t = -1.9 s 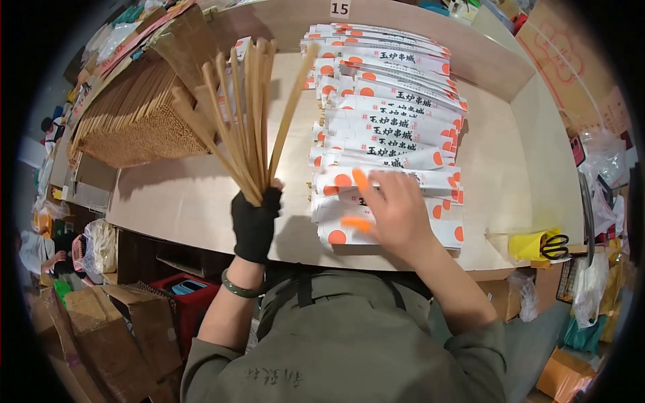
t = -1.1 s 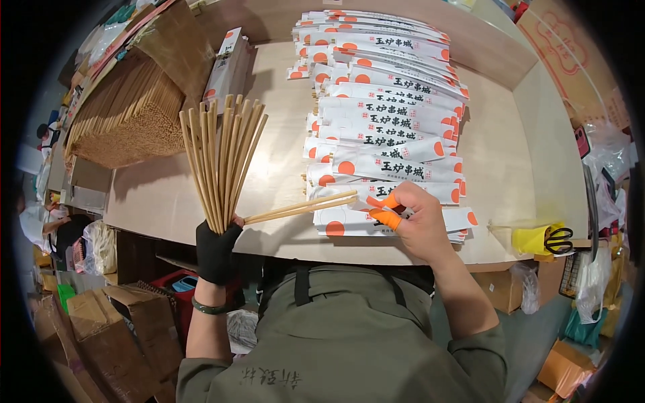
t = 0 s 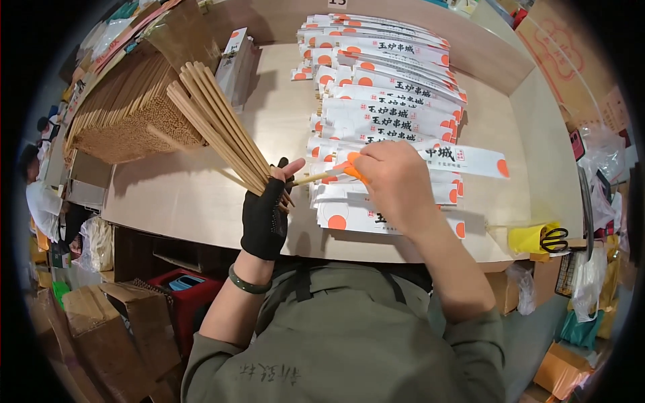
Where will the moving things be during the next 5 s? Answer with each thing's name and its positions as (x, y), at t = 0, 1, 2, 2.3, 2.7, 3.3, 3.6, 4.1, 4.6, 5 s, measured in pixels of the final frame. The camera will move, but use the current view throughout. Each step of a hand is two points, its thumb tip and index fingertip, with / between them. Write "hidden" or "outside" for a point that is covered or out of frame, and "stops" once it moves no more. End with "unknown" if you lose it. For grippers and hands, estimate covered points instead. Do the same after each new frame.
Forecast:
bunch of wooden chopsticks: (227, 131) (233, 144) (275, 177) (276, 119) (245, 140) (241, 190) (250, 139) (247, 140) (239, 159) (251, 143)
white printed chopstick sleeve: (428, 158) (395, 178) hidden hidden hidden hidden hidden hidden hidden hidden
white printed chopstick sleeve: (391, 221) (402, 223) (404, 212) (392, 161) stops
white printed chopstick sleeve: hidden hidden (392, 222) (392, 222) (400, 222) (420, 212) (395, 210) (394, 178) (394, 178) hidden
white printed chopstick sleeve: hidden hidden hidden hidden hidden (390, 223) (390, 223) (399, 223) (421, 199) (398, 203)
left hand: (275, 170)/(290, 162) (257, 194)/(259, 194) (255, 220)/(256, 213) (282, 180)/(285, 178) (263, 198)/(265, 197) (238, 218)/(231, 211) (275, 203)/(281, 197) (259, 189)/(261, 190) (249, 215)/(247, 212) (266, 201)/(271, 203)
right hand: (363, 177)/(360, 171) (367, 242)/(366, 236) (365, 216)/(370, 206) (346, 219)/(340, 197) (360, 236)/(365, 231) (382, 211)/(392, 210) (351, 219)/(350, 204) (358, 243)/(359, 231) (378, 196)/(395, 198) (354, 211)/(355, 198)

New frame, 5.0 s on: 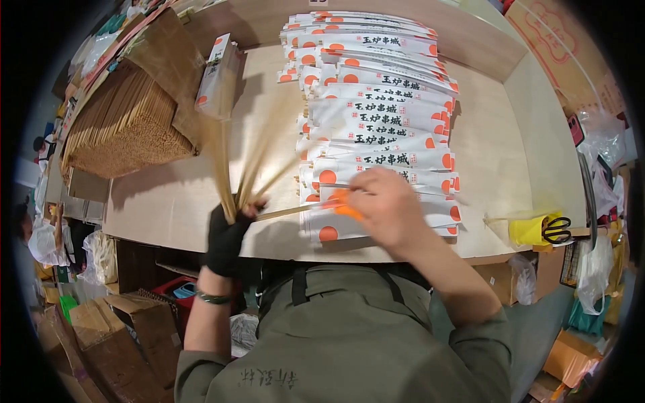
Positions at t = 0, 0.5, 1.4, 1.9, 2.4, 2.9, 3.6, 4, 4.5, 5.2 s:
bunch of wooden chopsticks: (237, 151) (246, 141) (247, 176) (246, 172) (257, 141) (226, 170) (229, 148) (256, 156) (267, 197) (244, 133)
white printed chopstick sleeve: (388, 201) (384, 167) (384, 167) (384, 167) hidden hidden hidden hidden hidden hidden
white printed chopstick sleeve: (386, 222) (393, 220) (413, 193) (395, 196) (400, 168) stops
white printed chopstick sleeve: hidden hidden (381, 221) (381, 221) (388, 218) (408, 196) (375, 135) stops
white printed chopstick sleeve: hidden hidden hidden hidden hidden (380, 216) (380, 216) (392, 217) (413, 200) (375, 175)
left hand: (256, 208)/(261, 209) (252, 188)/(261, 193) (241, 223)/(245, 233) (239, 220)/(242, 225) (264, 189)/(269, 192) (242, 222)/(242, 226) (255, 190)/(249, 181) (251, 203)/(254, 205) (238, 233)/(237, 231) (272, 186)/(280, 175)
right hand: (343, 212)/(343, 200) (354, 244)/(354, 234) (377, 192)/(390, 190) (368, 207)/(371, 194) (352, 241)/(354, 232) (370, 202)/(384, 204) (346, 221)/(346, 194) (354, 237)/(354, 228) (370, 204)/(378, 201) (332, 205)/(332, 188)

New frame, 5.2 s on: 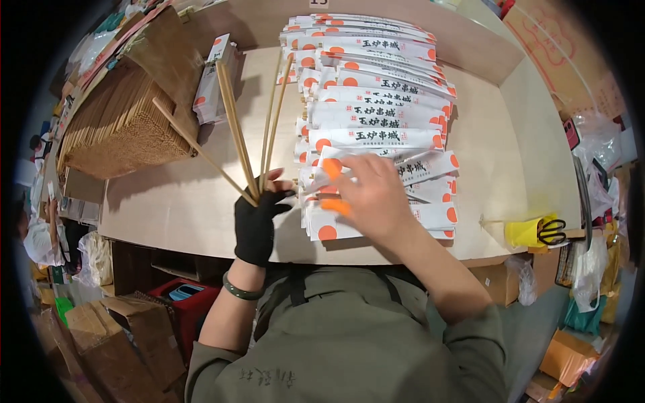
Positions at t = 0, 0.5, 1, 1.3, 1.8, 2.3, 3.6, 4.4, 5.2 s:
bunch of wooden chopsticks: (245, 133) (248, 157) (246, 178) (275, 193) (255, 149) (287, 189) (117, 150) hidden hidden
white printed chopstick sleeve: (378, 178) (402, 175) (402, 175) (402, 175) hidden hidden hidden hidden hidden
white printed chopstick sleeve: (383, 222) (395, 215) (418, 202) (412, 210) (390, 164) (390, 164) hidden hidden hidden
white printed chopstick sleeve: hidden hidden (380, 223) (380, 223) (386, 220) (402, 203) (342, 108) stops
left hand: (273, 187)/(281, 176) (258, 209)/(263, 210) (241, 231)/(242, 229) (248, 231)/(245, 229) (257, 188)/(269, 186) (259, 228)/(264, 222) (113, 171)/(119, 173) (142, 90)/(137, 86) (119, 87)/(114, 85)
right hand: (334, 208)/(334, 190) (356, 229)/(366, 225) (379, 202)/(391, 200) (380, 217)/(384, 207) (349, 241)/(349, 228) (362, 215)/(371, 213) (401, 173)/(388, 138) (389, 162)/(388, 141) (339, 144)/(333, 128)

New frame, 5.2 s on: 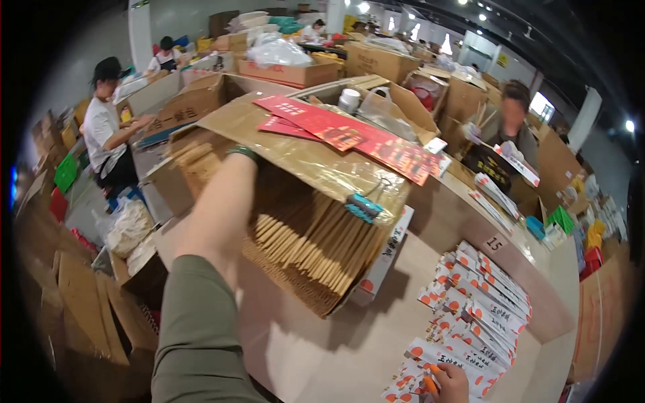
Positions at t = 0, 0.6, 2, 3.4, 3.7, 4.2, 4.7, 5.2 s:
thick bunch of wooden chopsticks: hidden hidden hidden (324, 377) (337, 360) (341, 355) (337, 358) (330, 387)
left hand: (282, 147)/(276, 133) (270, 170)/(266, 165) (334, 206)/(327, 192) (334, 378)/(325, 360) (345, 398)/(345, 386) outside/(347, 390) (326, 394)/(323, 389) (315, 394)/(310, 377)
right hand: (431, 382)/(435, 370) (408, 390)/(413, 381) outside/(389, 402) (309, 388)/(324, 369) outside/(364, 365) outside outside outside

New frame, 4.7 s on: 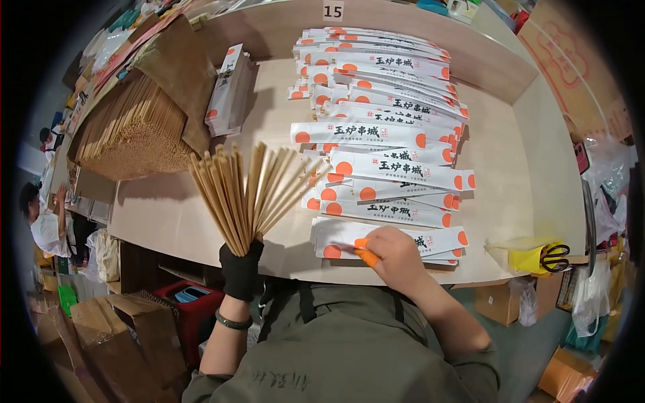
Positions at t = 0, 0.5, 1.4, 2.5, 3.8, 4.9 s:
thick bunch of wooden chopsticks: (242, 196) (253, 229) (251, 171) (233, 168) (242, 161) (241, 202)
white printed chopstick sleeve: (401, 242) (412, 228) (393, 209) hidden hidden hidden
white printed chopstick sleeve: hidden (383, 247) (393, 247) (380, 206) hidden hidden
white printed chopstick sleeve: hidden hidden hidden (387, 244) (377, 224) (385, 200)
white printed chopstick sleeve: hidden hidden hidden hidden (396, 247) (409, 233)
left hand: (258, 240)/(255, 237) (242, 243)/(225, 228) (271, 217)/(270, 222) (271, 213)/(271, 214) (294, 224)/(299, 221) (243, 246)/(237, 241)
right hand: (361, 252)/(371, 249) (371, 234)/(383, 231) (357, 260)/(359, 254) (351, 256)/(350, 242) (331, 241)/(335, 226) (373, 241)/(380, 236)

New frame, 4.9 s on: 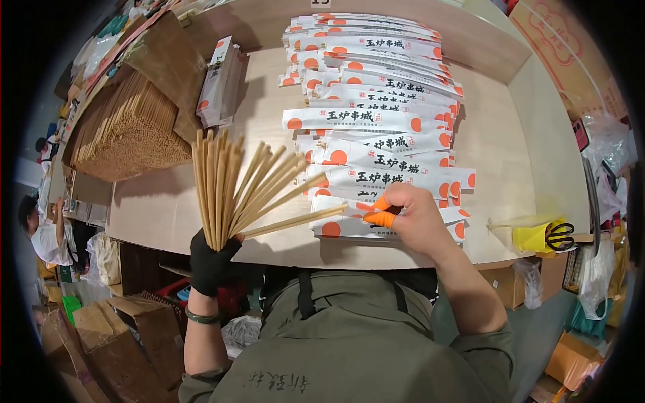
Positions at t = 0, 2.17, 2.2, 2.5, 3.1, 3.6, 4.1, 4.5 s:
thick bunch of wooden chopsticks: (234, 191) (239, 174) (236, 175) (224, 186) (229, 177) (249, 146) (235, 157) (213, 193)
white printed chopstick sleeve: (408, 212) (387, 172) (387, 172) (387, 172) (387, 172) (387, 172) hidden hidden
white printed chopstick sleeve: (388, 228) (399, 222) (401, 219) (416, 213) (415, 208) (370, 197) (387, 174) (387, 174)
white printed chopstick sleeve: hidden hidden hidden (386, 227) (386, 227) (386, 227) (394, 227) (407, 215)
left hand: (238, 237)/(231, 232) (255, 223)/(256, 226) (254, 226)/(254, 229) (240, 237)/(234, 236) (233, 232)/(228, 223) (275, 213)/(278, 204) (262, 207)/(266, 211) (236, 230)/(235, 233)
right hand: (372, 222)/(378, 217) (359, 231)/(368, 227) (361, 227)/(370, 224) (370, 217)/(380, 216) (380, 215)/(382, 209) (341, 224)/(342, 214) (353, 245)/(354, 233) (358, 218)/(369, 213)

